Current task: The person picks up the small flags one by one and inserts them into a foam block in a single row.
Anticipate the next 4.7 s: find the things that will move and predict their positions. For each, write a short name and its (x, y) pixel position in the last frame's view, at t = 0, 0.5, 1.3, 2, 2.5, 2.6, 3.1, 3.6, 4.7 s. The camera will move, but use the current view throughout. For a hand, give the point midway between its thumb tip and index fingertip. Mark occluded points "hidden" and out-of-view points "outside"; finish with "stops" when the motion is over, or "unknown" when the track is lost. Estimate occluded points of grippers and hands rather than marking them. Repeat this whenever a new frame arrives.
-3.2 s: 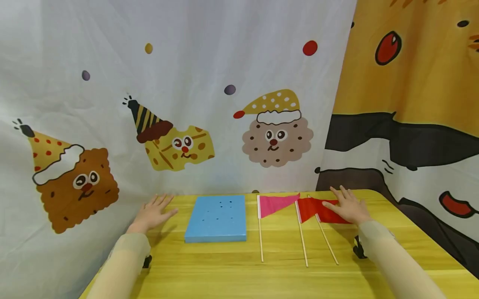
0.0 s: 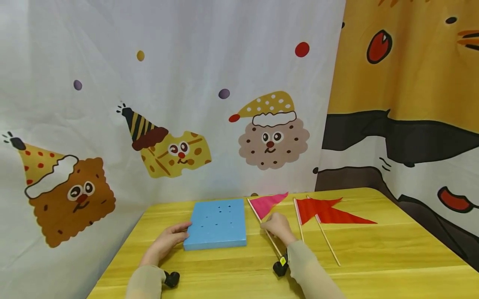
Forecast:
pink pennant flag on a stick: (263, 207) (262, 206) (267, 202) (269, 194) (267, 185) (268, 183) (264, 166) (256, 161) (229, 159)
right hand: (266, 230) (265, 225) (267, 218) (268, 211) (267, 204) (266, 200) (257, 190) (247, 189) (217, 188)

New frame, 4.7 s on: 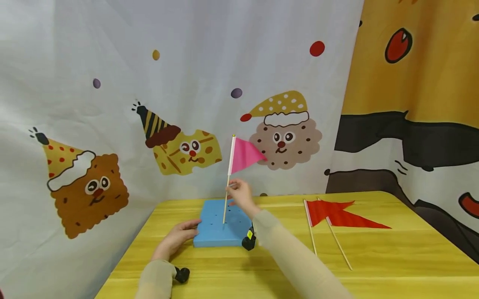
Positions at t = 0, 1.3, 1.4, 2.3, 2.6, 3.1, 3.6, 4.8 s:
pink pennant flag on a stick: (240, 159) (231, 163) (231, 163) (225, 167) stops
right hand: (227, 187) (216, 192) (215, 193) (214, 201) (221, 203) (260, 203) (289, 207) (313, 232)

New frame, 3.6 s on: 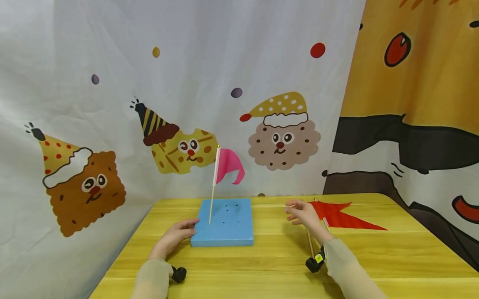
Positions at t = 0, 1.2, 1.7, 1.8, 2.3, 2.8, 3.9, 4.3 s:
red pennant flag on a stick: (319, 208) (315, 210) (314, 210) (314, 210) (317, 209) (317, 208) (310, 187) (302, 175)
right hand: (287, 208) (311, 233) (313, 234) (312, 233) (310, 226) (310, 224) (305, 202) (294, 194)

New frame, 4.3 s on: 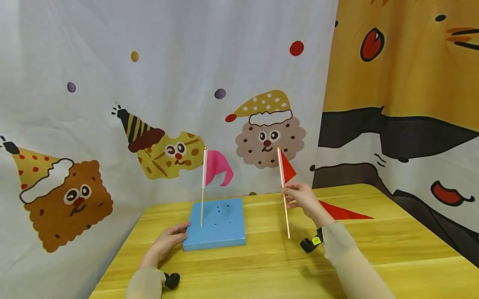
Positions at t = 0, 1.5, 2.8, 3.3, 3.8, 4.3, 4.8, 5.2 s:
red pennant flag on a stick: (287, 172) (231, 153) (225, 161) (226, 164) stops
right hand: (283, 191) (221, 178) (215, 186) (216, 189) (216, 195) (233, 194) (286, 196) (320, 208)

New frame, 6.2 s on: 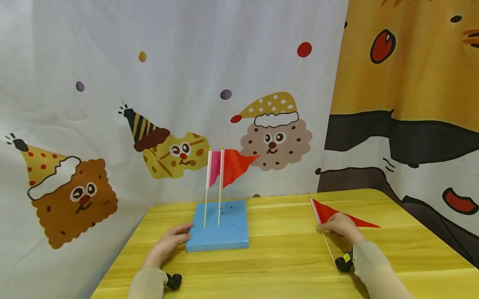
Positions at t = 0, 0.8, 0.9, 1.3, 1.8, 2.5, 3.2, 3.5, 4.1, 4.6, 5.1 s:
red pennant flag on a stick: (326, 213) (324, 211) (323, 211) (322, 209) (319, 209) (300, 183) (273, 174) (258, 169) (247, 166) (241, 167) (240, 170)
right hand: (326, 231) (324, 228) (322, 228) (321, 221) (317, 218) (305, 199) (273, 190) (258, 188) (239, 185) (233, 186) (233, 190)

